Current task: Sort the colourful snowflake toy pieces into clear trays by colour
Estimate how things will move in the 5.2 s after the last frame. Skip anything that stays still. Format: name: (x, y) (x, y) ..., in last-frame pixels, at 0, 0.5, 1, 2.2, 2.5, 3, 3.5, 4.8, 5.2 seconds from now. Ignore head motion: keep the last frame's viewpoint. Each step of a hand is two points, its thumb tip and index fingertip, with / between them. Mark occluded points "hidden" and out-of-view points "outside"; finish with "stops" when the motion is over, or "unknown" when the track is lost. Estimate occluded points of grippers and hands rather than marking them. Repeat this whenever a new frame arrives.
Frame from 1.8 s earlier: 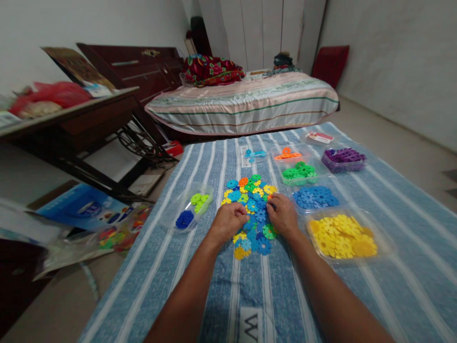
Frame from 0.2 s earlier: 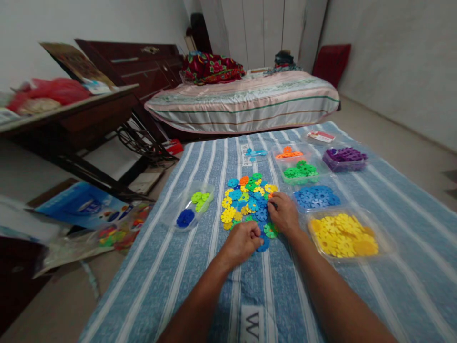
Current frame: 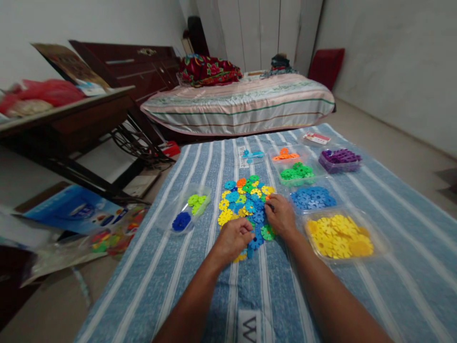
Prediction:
large blue snowflake piece: (256, 240) (268, 220) (294, 202) hidden hidden hidden hidden hidden hidden
dark blue snowflake piece: hidden (258, 238) (258, 238) (258, 238) (258, 238) (258, 236) (187, 217) hidden hidden
light blue snowflake piece: (244, 248) (244, 248) (244, 248) (244, 248) (244, 248) (244, 248) (244, 248) hidden (234, 237)
left hand: (254, 237)/(251, 235) (266, 218)/(264, 217) (288, 200)/(290, 199) (247, 243)/(248, 243) (257, 242)/(257, 239) (256, 241)/(256, 243) (183, 216)/(183, 221) (239, 253)/(236, 252) (237, 237)/(233, 239)

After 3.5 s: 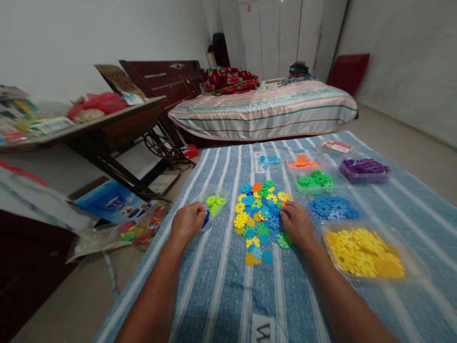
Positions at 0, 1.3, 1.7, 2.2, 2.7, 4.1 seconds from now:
light blue snowflake piece: (257, 252) hidden (250, 238) (250, 222) (260, 155) hidden
light blue snowflake piece: (267, 257) (267, 257) (267, 257) (267, 257) (267, 257) (265, 240)
left hand: (204, 213)/(203, 217) (254, 254)/(251, 254) (253, 239)/(248, 239) (253, 221)/(249, 219) (263, 151)/(259, 152) (264, 241)/(262, 241)

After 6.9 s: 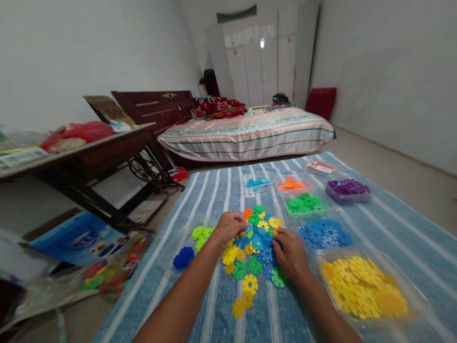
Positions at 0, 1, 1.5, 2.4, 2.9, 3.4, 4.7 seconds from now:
light green snowflake piece: (278, 277) (281, 274) (284, 220) hidden hidden hidden hidden
left hand: (250, 224)/(246, 224) (280, 281)/(277, 275) (281, 222)/(277, 220) (240, 273)/(241, 266) (238, 275)/(238, 267) (240, 265)/(235, 266) (254, 268)/(250, 266)

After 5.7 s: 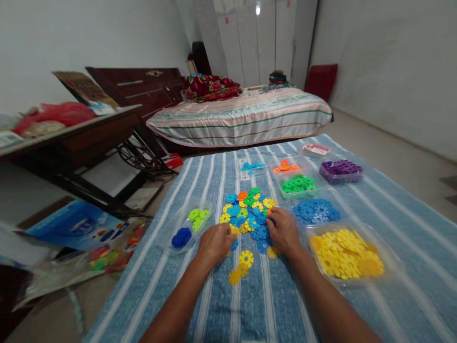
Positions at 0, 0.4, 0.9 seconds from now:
left hand: (233, 234)/(230, 240) (231, 245)/(225, 247) (233, 240)/(226, 246)

